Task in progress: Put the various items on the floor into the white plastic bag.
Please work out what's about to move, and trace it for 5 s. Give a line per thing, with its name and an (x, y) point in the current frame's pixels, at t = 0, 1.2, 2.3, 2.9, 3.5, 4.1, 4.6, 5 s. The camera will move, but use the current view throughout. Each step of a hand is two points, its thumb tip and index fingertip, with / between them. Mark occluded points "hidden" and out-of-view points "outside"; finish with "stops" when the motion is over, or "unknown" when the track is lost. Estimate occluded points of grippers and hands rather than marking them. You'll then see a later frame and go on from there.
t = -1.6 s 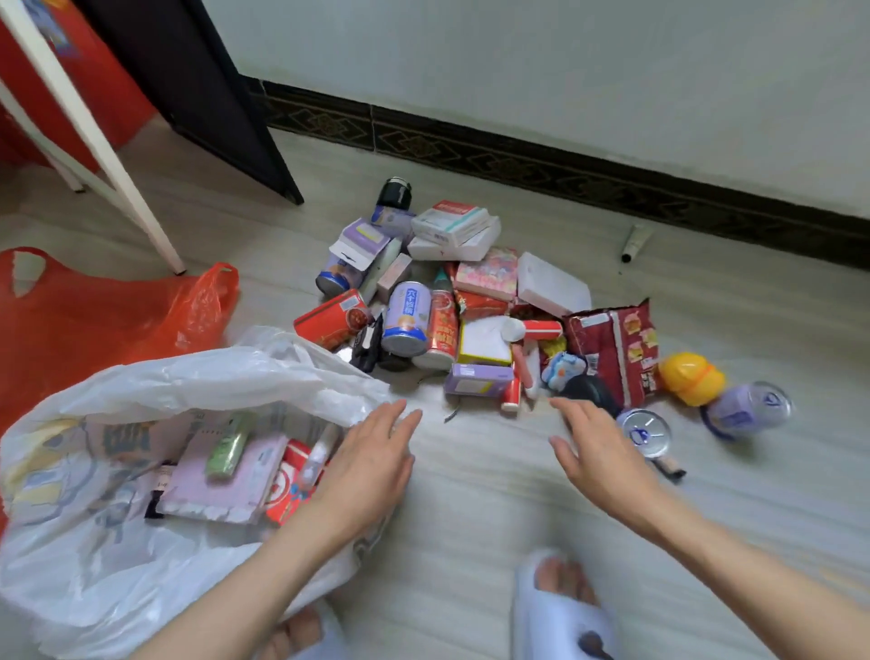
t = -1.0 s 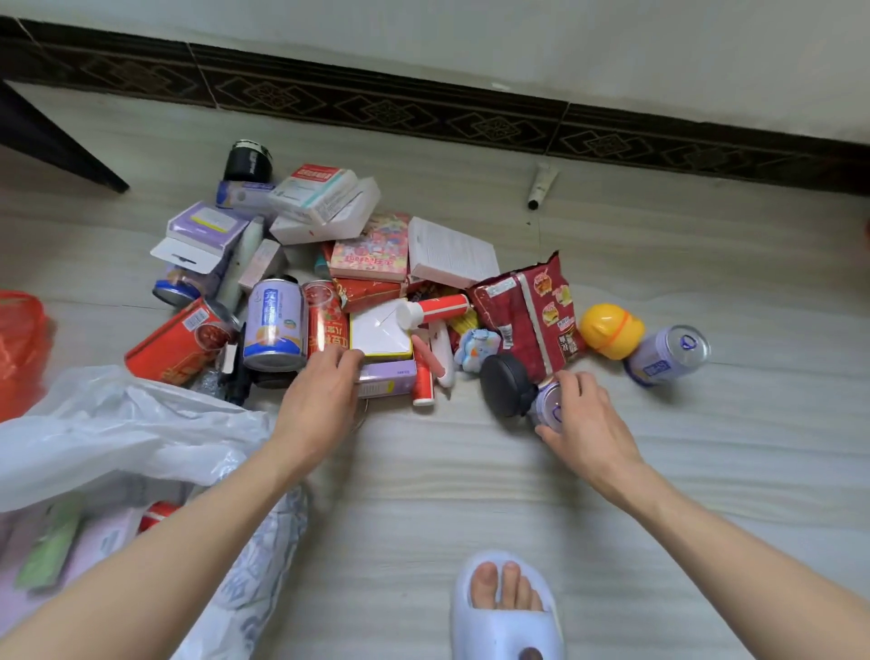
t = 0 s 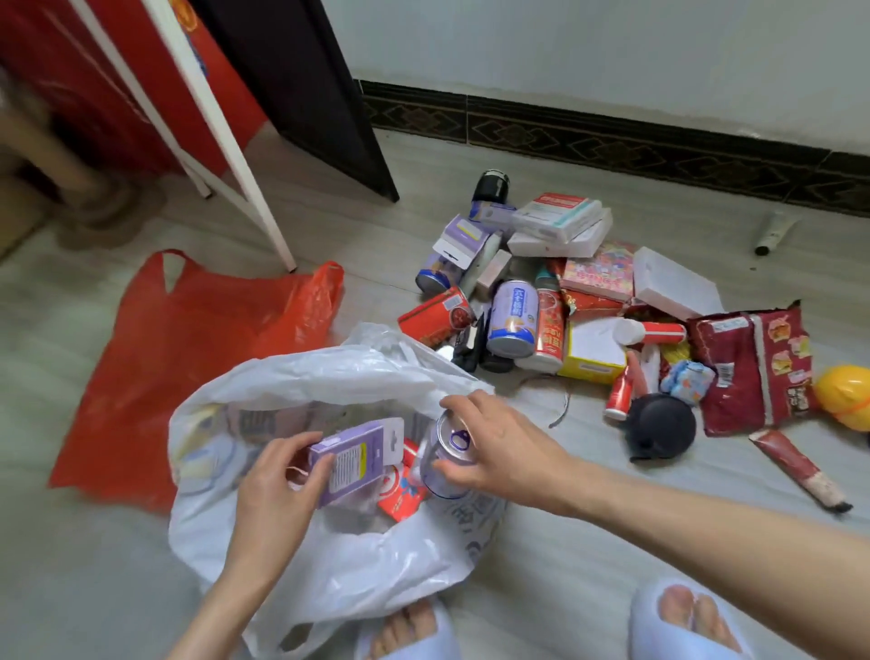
small purple box: (351, 460) (327, 395) stops
lavender drink can: (451, 453) (385, 403) stops
lavender drink can: (513, 318) (513, 318) (518, 316) (451, 359) (282, 448) (295, 446) stops
round black lid: (659, 426) (659, 426) (661, 423) (583, 417) (377, 441) (389, 452) stops
dark red cream tube: (801, 469) (801, 469) (801, 469) (801, 469) (801, 469) (801, 469) (801, 469) (783, 456)
left hand: (324, 460)/(321, 438) (367, 453)/(364, 402) (534, 355)/(540, 297) (485, 396)/(465, 332) (316, 460)/(278, 420) (314, 472)/(285, 431) (474, 456)/(469, 406) (588, 436)/(582, 406)
right hand: (432, 461)/(437, 400) (445, 423)/(435, 378) (636, 435)/(679, 385) (563, 443)/(585, 373) (369, 473)/(368, 401) (408, 474)/(387, 440) (594, 459)/(578, 401) (804, 490)/(804, 455)

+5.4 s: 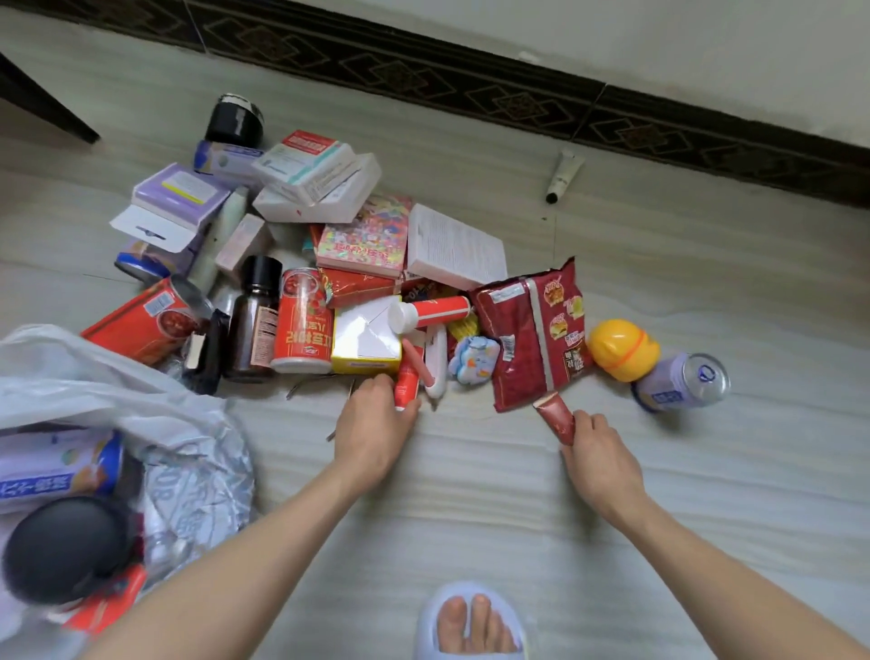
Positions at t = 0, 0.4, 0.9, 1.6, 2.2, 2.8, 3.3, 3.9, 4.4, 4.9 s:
red tube with white cap: (408, 377) (378, 413) outside outside outside stops
dark red cream tube: (557, 419) (491, 445) (187, 552) outside outside outside outside outside outside hidden
white plastic bag: (109, 490) (109, 490) (109, 490) (134, 502) (120, 519) (29, 576) outside stops
metal cuticle nippers: (336, 404) (336, 404) (336, 404) (336, 404) (336, 404) (336, 404) (336, 404) (349, 402) (277, 450) outside
pink and white handheld tool: (428, 362) (428, 362) (428, 362) (428, 362) (428, 362) (428, 362) (428, 362) (416, 391) (386, 443) (84, 557)
left hand: (414, 392)/(396, 397) (371, 425)/(355, 411) outside outside outside outside (307, 501)/(315, 442) (348, 420)/(313, 375) (267, 506)/(221, 436) outside
right hand: (568, 442)/(577, 422) (499, 475)/(500, 458) (194, 583)/(194, 534) outside outside outside (428, 436)/(432, 401) (411, 407)/(430, 364) (382, 434)/(402, 456) (80, 581)/(96, 587)

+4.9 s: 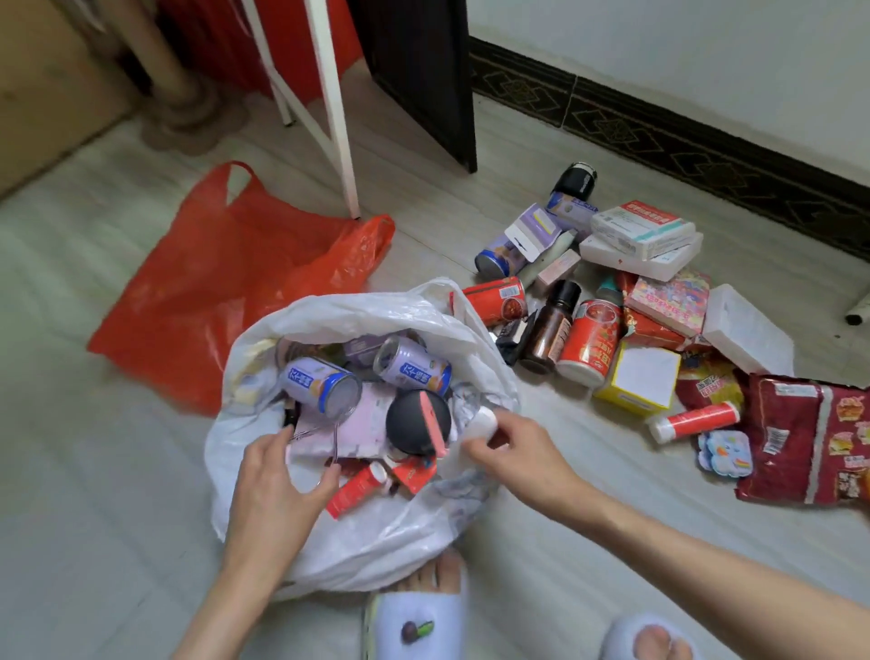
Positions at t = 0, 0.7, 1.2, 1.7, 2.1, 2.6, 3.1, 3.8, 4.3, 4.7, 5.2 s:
metal cuticle nippers: (321, 446) (328, 456) (338, 465) (338, 465) (338, 465) (338, 465) (338, 465) (338, 465) (338, 465) hidden hidden
pink and white handheld tool: (459, 429) (383, 498) stops
yellow and white box: (640, 377) (640, 377) (640, 377) (650, 377) (631, 416) (614, 443) (396, 383) (297, 436) (277, 440) stops
small blue cartoon packet: (725, 453) (725, 453) (725, 453) (714, 450) (704, 484) (699, 463) (472, 396) (361, 405) stops
red porridge can: (590, 342) (590, 342) (590, 342) (590, 342) (590, 342) (590, 342) (590, 342) (590, 342) (590, 342) (598, 337) (594, 380)
red tube with white cap: (695, 422) (695, 422) (695, 422) (695, 422) (695, 422) (695, 422) (695, 422) (695, 422) (695, 422) (679, 431) (669, 437)
left hand: (332, 477)/(293, 432) (362, 486)/(347, 451) (554, 491)/(568, 444) (628, 415)/(649, 363) (605, 479)/(619, 440) (612, 479)/(620, 411) (425, 408)/(365, 352) (328, 440)/(296, 409) (554, 427)/(556, 367) (629, 369)/(600, 313) (594, 413)/(588, 353)
right hand: (468, 441)/(475, 449) (462, 454)/(453, 426) (694, 465)/(694, 435) (696, 457)/(731, 432) (705, 489)/(721, 469) (701, 485)/(711, 446) (479, 410)/(475, 374) (421, 440)/(414, 394) (639, 439)/(640, 404) (686, 439)/(680, 413) (660, 448)/(665, 428)

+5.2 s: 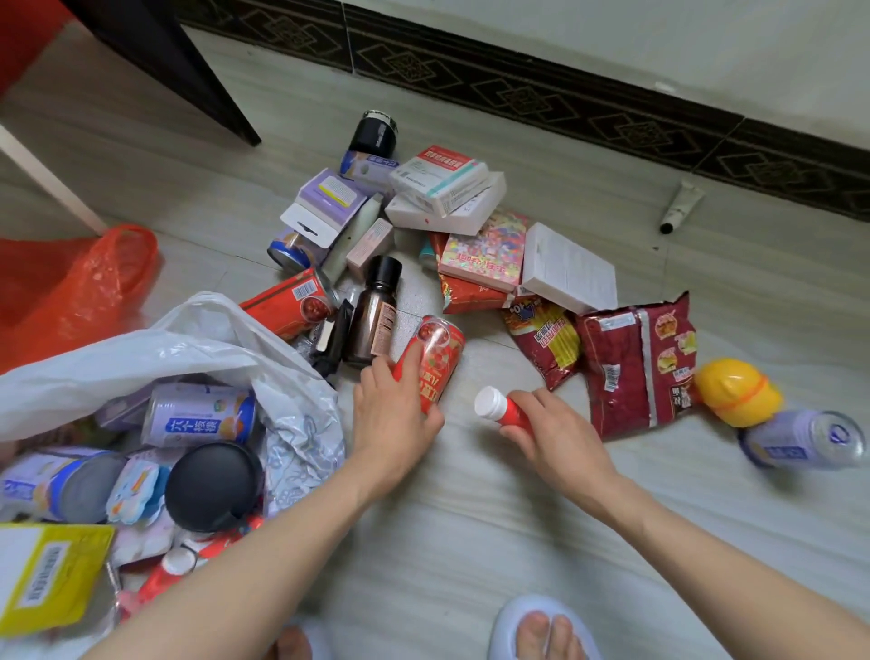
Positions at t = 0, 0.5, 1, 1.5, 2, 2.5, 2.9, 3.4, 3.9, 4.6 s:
red porridge can: (428, 362) (405, 392) (104, 416) (30, 543) (70, 572) (33, 579) stops
red tube with white cap: (503, 410) (505, 401) (344, 451) (170, 502) (141, 517) (127, 535) stops
small black tube: hidden (363, 359) (363, 359) (363, 359) (363, 359) (363, 359) (363, 359) (393, 341) (270, 418) (13, 497)
brown bottle with pink label: (374, 313) (374, 313) (374, 313) (374, 313) (374, 313) (374, 313) (374, 313) (434, 323) (408, 384) (206, 442)
left hand: (430, 403)/(410, 337) (416, 401)/(390, 348) (93, 409)/outside (4, 522)/outside (78, 502)/(57, 478) (88, 517)/(73, 479) (303, 405)/(304, 362) (387, 374)/(384, 350) (268, 430)/(248, 411) (39, 481)/(6, 489)
right hand: (500, 422)/(506, 395) (491, 409)/(500, 387) (324, 456)/(329, 430) (123, 505)/(162, 471) (140, 516)/(129, 488) (258, 480)/(256, 451) (425, 355)/(445, 332) (418, 349)/(447, 343) (396, 439)/(413, 421) (191, 489)/(201, 431)

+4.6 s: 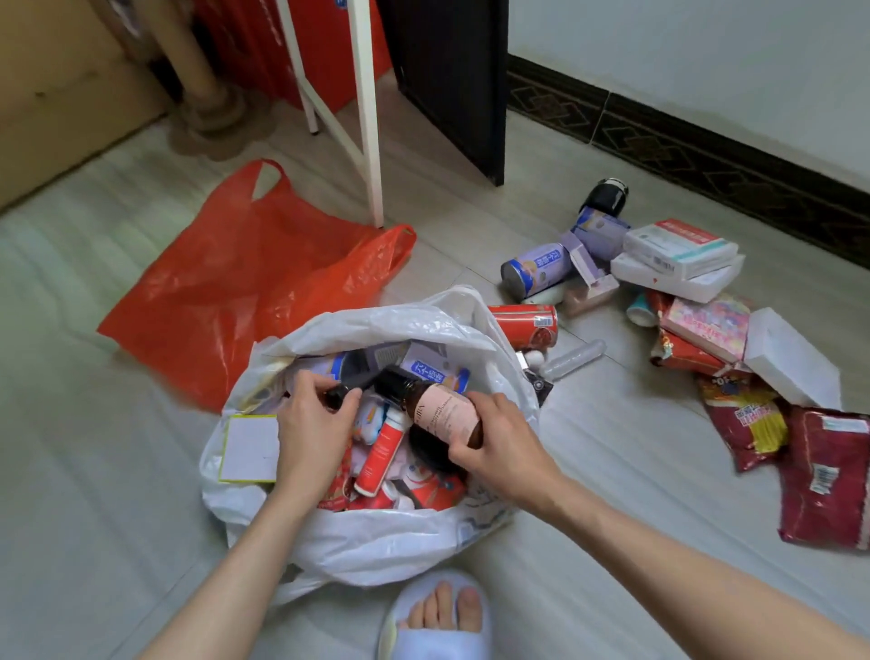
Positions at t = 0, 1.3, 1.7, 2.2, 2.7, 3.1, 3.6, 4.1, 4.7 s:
red porridge can: (521, 327) (532, 322) (522, 330) (565, 268) (338, 411) (346, 355) (368, 351) stops
clear plastic tube: (572, 361) (564, 362) (552, 377) (593, 346) (471, 356) (437, 332) hidden hidden hidden
small black gadget with white piece: (534, 378) (534, 378) (534, 378) (534, 378) (534, 378) (534, 378) (534, 378) (534, 378) (565, 391)
dark red snack bag: (826, 479) (826, 479) (826, 479) (826, 479) (826, 479) (826, 479) (826, 479) (826, 479) (862, 479)
left hand: (355, 390)/(335, 388) (530, 324)/(531, 289) (531, 349)/(536, 301) (607, 254)/(580, 227) (368, 389)/(364, 401) (367, 353)/(335, 318) (375, 364)/(364, 315) (528, 425)/(526, 380) (538, 381)/(554, 370)
right hand: (451, 435)/(457, 394) (593, 363)/(580, 331) (583, 369)/(570, 359) (597, 357)/(595, 351) (489, 365)/(462, 358) (439, 325)/(442, 308) (442, 404)/(428, 370) (556, 392)/(543, 360) (799, 424)/(817, 394)

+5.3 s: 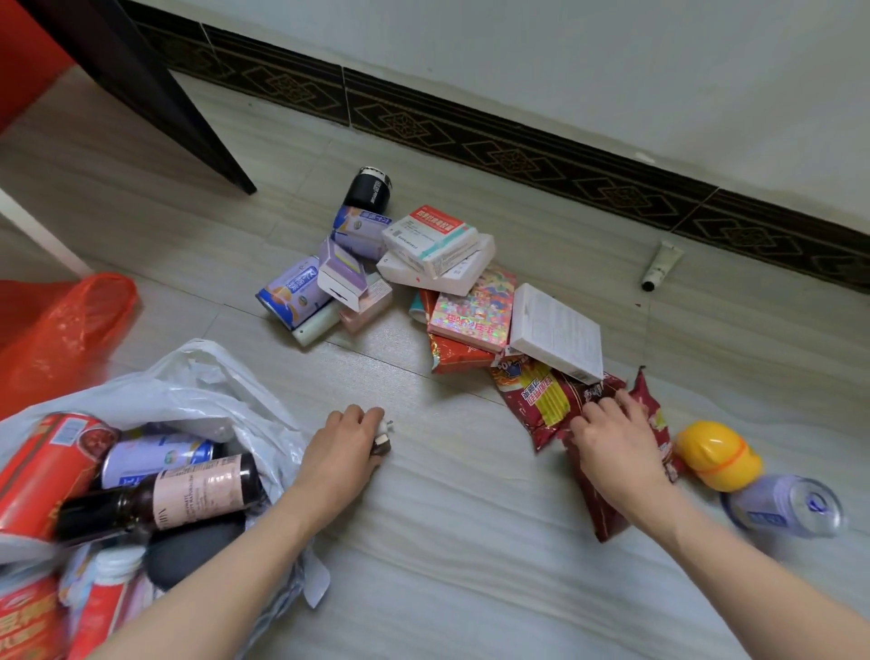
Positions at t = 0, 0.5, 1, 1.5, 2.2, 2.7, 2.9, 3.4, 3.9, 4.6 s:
small black gadget with white piece: (381, 437) (339, 445) outside outside hidden hidden hidden hidden hidden hidden
dark red snack bag: (623, 456) (497, 493) (151, 552) (76, 596) (136, 595) stops
red and white medicine box: (431, 240) (431, 240) (431, 240) (431, 240) (431, 240) (431, 240) (431, 240) (419, 234) (396, 275) outside
white box with fine print: (556, 333) (556, 333) (556, 333) (556, 333) (556, 333) (556, 333) (540, 325) (551, 312) (514, 349) (24, 545)
left hand: (383, 448)/(383, 408) (354, 451)/(348, 401) outside outside (16, 553)/outside (366, 371)/(363, 317) (426, 303)/(417, 250) (471, 255)/(454, 236) (417, 320)/(412, 280) outside
right hand: (593, 455)/(593, 450) (482, 429)/(493, 425) (84, 438)/(126, 444) (62, 508)/(73, 492) (234, 473)/(221, 353) (526, 345)/(546, 286) (527, 363)/(555, 279) (529, 333)/(568, 269) (490, 378)/(529, 301) outside/(53, 496)

